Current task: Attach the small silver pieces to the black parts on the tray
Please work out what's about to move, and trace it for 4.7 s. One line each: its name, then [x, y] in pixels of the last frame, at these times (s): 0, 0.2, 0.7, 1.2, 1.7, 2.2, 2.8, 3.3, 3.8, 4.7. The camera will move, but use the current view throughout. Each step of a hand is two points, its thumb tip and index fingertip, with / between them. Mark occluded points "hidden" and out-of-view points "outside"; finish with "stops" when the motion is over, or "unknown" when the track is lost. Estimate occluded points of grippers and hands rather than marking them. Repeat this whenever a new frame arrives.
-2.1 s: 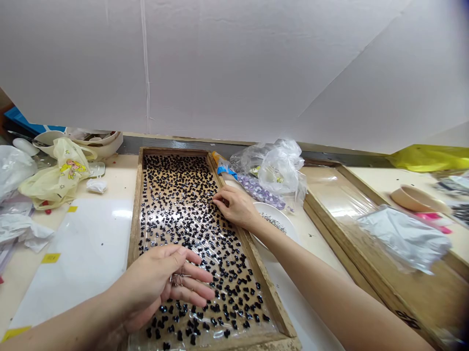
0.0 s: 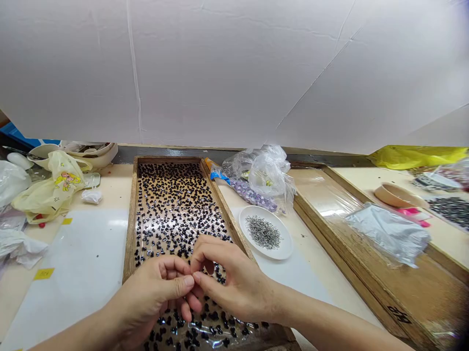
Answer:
small silver pin: [193, 276] [203, 234] [210, 203] [211, 204] hidden hidden hidden hidden hidden hidden
left hand: [203, 278]/[198, 282] [201, 277]/[195, 281] [197, 268]/[192, 274] [198, 266]/[192, 275] [200, 274]/[194, 281] [180, 256]/[180, 266] [173, 260]/[167, 276] [176, 288]/[177, 312] [182, 278]/[175, 300] [203, 289]/[190, 302]
right hand: [201, 274]/[197, 280] [211, 237]/[203, 236] [215, 205]/[211, 207] [216, 206]/[212, 210] [215, 228]/[218, 236] [197, 216]/[204, 222] [95, 196]/[89, 195] [23, 242]/[18, 242] [16, 264]/[30, 269] [197, 285]/[190, 290]

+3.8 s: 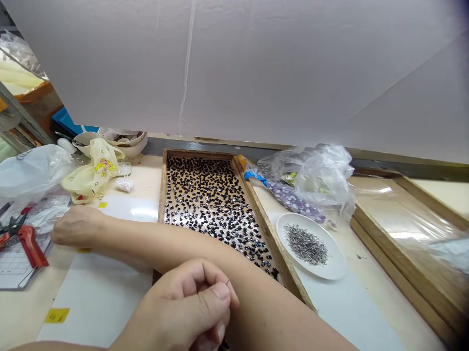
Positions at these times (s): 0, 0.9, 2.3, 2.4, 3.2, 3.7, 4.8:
bunch of small silver pins: hidden hidden [219, 301] [219, 299] [217, 284] [212, 286] [216, 290]
small silver pin: hidden [242, 294] [247, 203] [247, 203] hidden hidden hidden
left hand: [249, 285]/[225, 303] [251, 297]/[233, 307] [238, 278]/[239, 279] [238, 278]/[239, 279] [219, 252]/[237, 267] [209, 243]/[237, 264] [214, 249]/[231, 262]
right hand: [62, 236]/[73, 242] [242, 290]/[234, 295] [251, 204]/[246, 206] [250, 204]/[246, 206] [264, 224]/[255, 225] [227, 275]/[214, 278] [267, 209]/[262, 211]

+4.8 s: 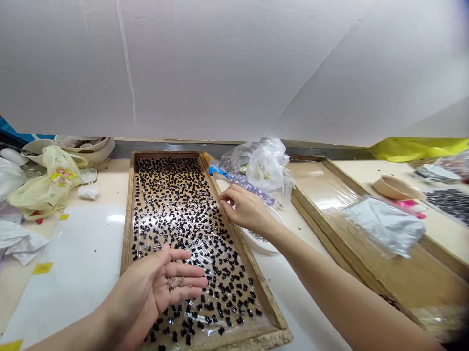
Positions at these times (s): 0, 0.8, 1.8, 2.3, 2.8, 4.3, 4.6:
bunch of small silver pins: [174, 283] [176, 283] [176, 282] [172, 272] [170, 276] hidden hidden
small silver pin: hidden hidden hidden hidden hidden [212, 226] [214, 200]
left hand: [172, 245]/[190, 254] [175, 246]/[193, 256] [175, 245]/[193, 256] [163, 237]/[186, 245] [165, 240]/[185, 250] [203, 286]/[193, 282] [200, 287]/[193, 283]
right hand: [224, 201]/[221, 204] [218, 198]/[217, 201] [219, 199]/[216, 201] [192, 261]/[182, 264] [185, 271]/[179, 274] [216, 226]/[215, 232] [218, 200]/[215, 203]

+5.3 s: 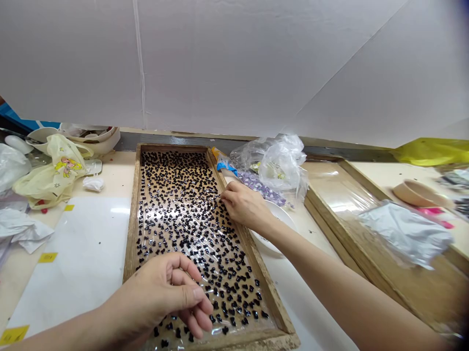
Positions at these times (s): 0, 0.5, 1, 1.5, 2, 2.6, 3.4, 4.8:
bunch of small silver pins: hidden hidden [176, 275] [176, 280] [177, 285] [178, 283] hidden [177, 283]
small silver pin: hidden hidden hidden hidden hidden [202, 284] [216, 201] hidden
left hand: [211, 288]/[200, 282] [206, 281]/[201, 284] [176, 238]/[197, 251] [175, 239]/[195, 255] [180, 245]/[201, 266] [182, 249]/[199, 261] [203, 274]/[205, 274] [177, 243]/[199, 261]
right hand: [224, 197]/[221, 201] [224, 197]/[221, 200] [205, 261]/[193, 268] [202, 281]/[202, 289] [205, 285]/[198, 294] [212, 278]/[203, 284] [220, 199]/[217, 202] [190, 276]/[180, 276]

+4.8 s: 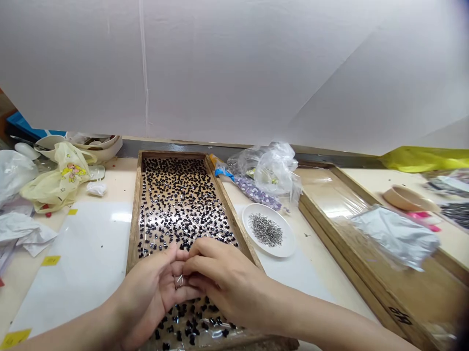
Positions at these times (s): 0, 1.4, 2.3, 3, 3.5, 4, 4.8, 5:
small silver pin: hidden [196, 264] [209, 260] [214, 205] [211, 205] hidden hidden hidden
small silver pin: hidden hidden hidden hidden hidden hidden [211, 226] [214, 204]
left hand: [178, 243]/[200, 260] [198, 264]/[197, 266] [205, 272]/[195, 266] [200, 267]/[202, 269] [200, 264]/[203, 270] [197, 261]/[200, 263] [190, 250]/[201, 258] [197, 271]/[199, 262]
right hand: [192, 275]/[182, 275] [204, 271]/[200, 280] [214, 252]/[212, 259] [217, 204]/[214, 207] [215, 205]/[212, 207] [219, 211]/[213, 211] [216, 225]/[213, 229] [219, 202]/[217, 206]

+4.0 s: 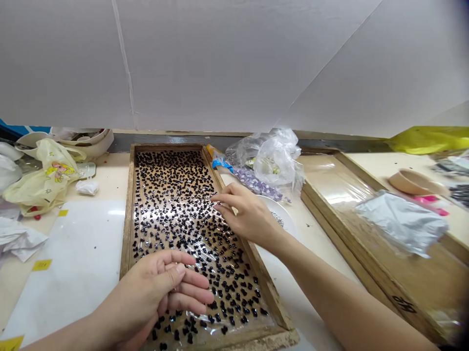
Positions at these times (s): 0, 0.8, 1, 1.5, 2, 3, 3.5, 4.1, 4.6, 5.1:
small silver pin: hidden [205, 224] [210, 199] [204, 199] hidden hidden hidden hidden hidden hidden
left hand: [190, 263]/[194, 264] [183, 252]/[195, 259] [190, 275]/[193, 263] [189, 267]/[194, 262] [176, 248]/[190, 255] [160, 235]/[186, 248] [166, 238]/[188, 254] [190, 272]/[192, 256] [188, 262]/[191, 256] [186, 260]/[192, 257]
right hand: [215, 207]/[208, 207] [210, 223]/[207, 227] [215, 197]/[213, 201] [207, 198]/[205, 202] [209, 204]/[204, 200] [190, 264]/[187, 275] [194, 266]/[184, 277] [213, 200]/[209, 203] [203, 199]/[201, 204] [203, 200]/[201, 205]

